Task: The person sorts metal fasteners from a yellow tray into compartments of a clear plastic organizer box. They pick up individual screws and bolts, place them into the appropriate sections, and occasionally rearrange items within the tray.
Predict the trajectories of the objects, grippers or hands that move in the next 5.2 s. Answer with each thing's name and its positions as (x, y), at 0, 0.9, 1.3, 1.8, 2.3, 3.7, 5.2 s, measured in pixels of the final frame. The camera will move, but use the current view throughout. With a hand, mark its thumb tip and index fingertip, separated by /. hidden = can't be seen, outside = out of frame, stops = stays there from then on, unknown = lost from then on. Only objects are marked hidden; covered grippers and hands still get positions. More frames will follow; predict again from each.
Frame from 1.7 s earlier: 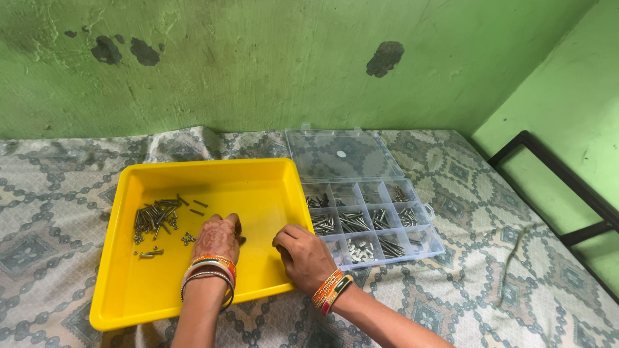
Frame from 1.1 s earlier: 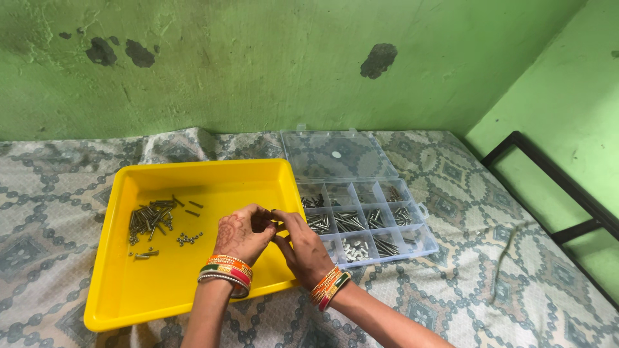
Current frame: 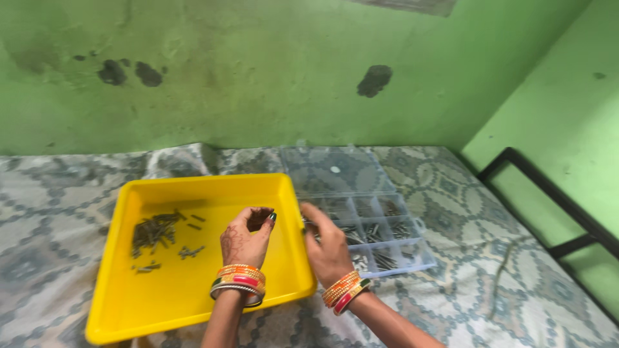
small bunch of silver bolts: (148, 268) hidden hidden (225, 263) (227, 265) (389, 212) hidden
left hand: (271, 219)/(268, 213) (157, 268)/(153, 265) (164, 258)/(170, 258) (211, 263)/(222, 245) (212, 264)/(221, 255) (394, 212)/(380, 210) (305, 217)/(289, 216)
right hand: (309, 231)/(307, 205) (273, 262)/(268, 259) (274, 261)/(269, 257) (276, 263)/(269, 258) (274, 263)/(271, 259) (283, 268)/(278, 261) (282, 269)/(283, 255)

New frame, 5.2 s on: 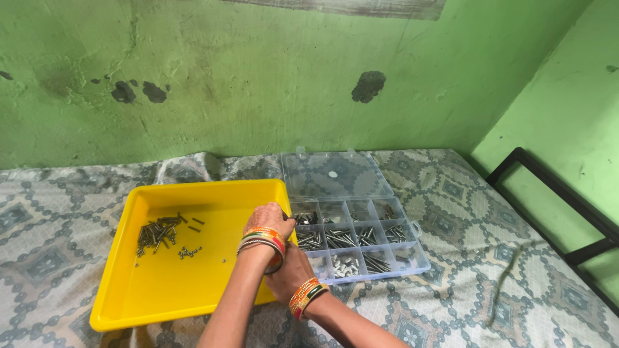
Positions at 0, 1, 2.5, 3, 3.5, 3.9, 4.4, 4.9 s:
left hand: (293, 219)/(279, 219) (231, 236)/(220, 238) (258, 225)/(257, 223) (372, 223)/(377, 216) (316, 217)/(316, 206) (223, 249)/(217, 235) (213, 262)/(216, 256) (214, 256)/(216, 251)
right hand: (267, 268)/(269, 256) (269, 263)/(265, 264) (268, 267)/(264, 266) (269, 269)/(264, 267) (265, 274)/(265, 262) (269, 272)/(266, 266) (262, 266)/(260, 263) (258, 266)/(258, 263)

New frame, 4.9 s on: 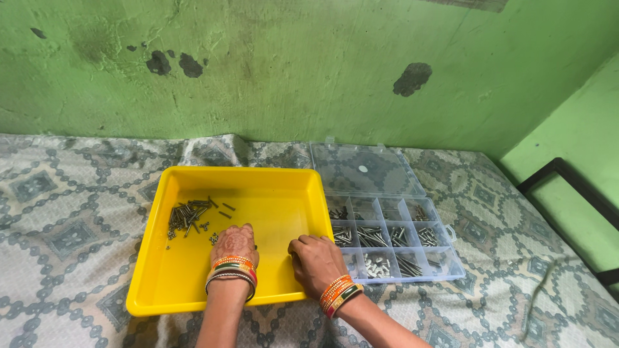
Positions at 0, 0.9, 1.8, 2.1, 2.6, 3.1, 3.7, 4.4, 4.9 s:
pair of thin dark screws: (226, 211) (226, 211) (251, 223) (280, 233) (282, 233) (283, 234) (335, 226) hidden hidden
left hand: (246, 242)/(247, 237) (204, 233)/(203, 217) (211, 230)/(202, 212) (236, 231)/(229, 213) (262, 237)/(254, 223) (262, 234)/(255, 222) (291, 229)/(290, 216) (354, 250)/(363, 227) (269, 217)/(271, 198)
right hand: (295, 258)/(295, 254) (291, 259)/(289, 251) (258, 222)/(251, 223) (284, 231)/(284, 230) (287, 250)/(290, 239) (290, 238)/(290, 233) (342, 228)/(334, 222) (451, 249)/(441, 239) (289, 239)/(288, 225)

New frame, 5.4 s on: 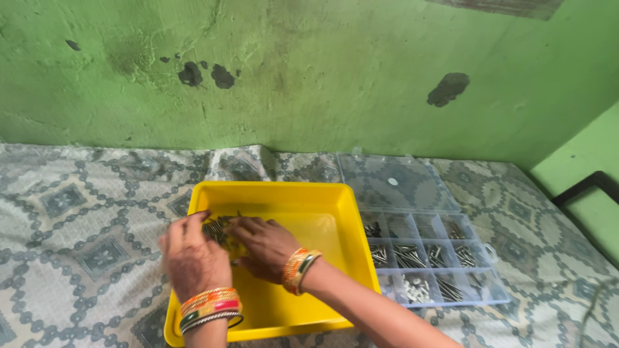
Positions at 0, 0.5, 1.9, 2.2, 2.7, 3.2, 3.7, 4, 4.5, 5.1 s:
pile of metal screws: (218, 229) (223, 225) (304, 243) (304, 243) (304, 243) (314, 241) stops
cluster of small metal nuts: hidden hidden (248, 252) (302, 265) stops
left hand: (205, 240)/(202, 215) (194, 257)/(182, 227) (187, 251)/(181, 223) (187, 254)/(183, 223) (187, 258)/(181, 226) (186, 258)/(181, 226) (193, 258)/(183, 224) (200, 251)/(185, 218) (283, 265)/(289, 244) (279, 262)/(276, 255)
right hand: (239, 262)/(229, 230) (215, 256)/(206, 228) (239, 276)/(222, 253) (218, 303)/(199, 273) (222, 291)/(210, 264) (266, 288)/(278, 233) (228, 260)/(245, 212) (263, 274)/(282, 226) (341, 273)/(324, 251) (343, 273)/(340, 268)

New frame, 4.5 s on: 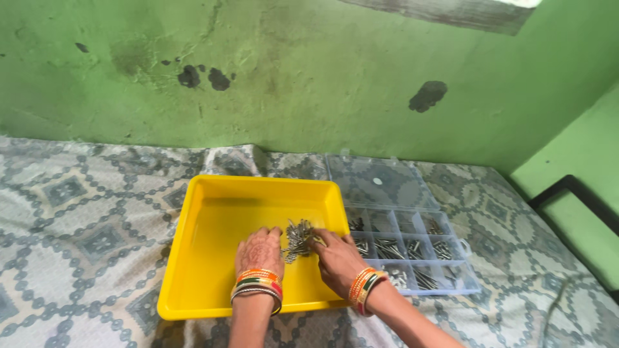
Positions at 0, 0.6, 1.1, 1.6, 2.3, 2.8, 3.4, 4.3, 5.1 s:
left hand: (272, 252)/(278, 235) (269, 253)/(266, 247) (297, 243)/(286, 239) (433, 261)/(426, 255) (333, 225)/(326, 213) (294, 253)/(291, 240) (297, 255)/(297, 244) (301, 252)/(295, 244) (328, 220)/(326, 215)
right hand: (325, 261)/(310, 241) (326, 260)/(323, 256) (326, 262)/(322, 257) (325, 264)/(324, 261) (328, 274)/(326, 266) (331, 260)/(328, 256) stops

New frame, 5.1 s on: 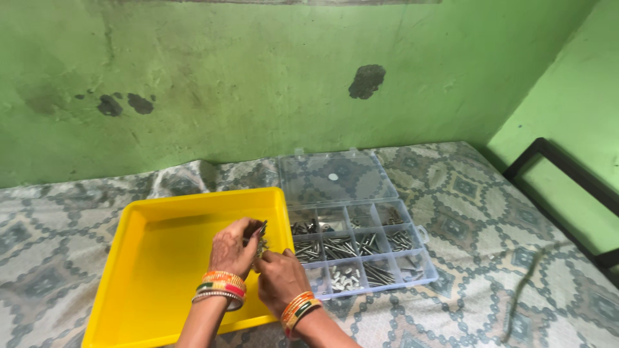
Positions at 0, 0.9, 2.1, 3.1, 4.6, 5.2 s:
left hand: (258, 231)/(258, 225) (382, 247)/(390, 238) (246, 253)/(239, 245) (331, 223)/(324, 218) (230, 247)/(233, 238) (228, 242)/(234, 244)
right hand: (264, 275)/(258, 271) (265, 281)/(262, 276) (273, 266)/(268, 259) (269, 269)/(266, 260) (276, 269)/(268, 266) (277, 267)/(267, 265)

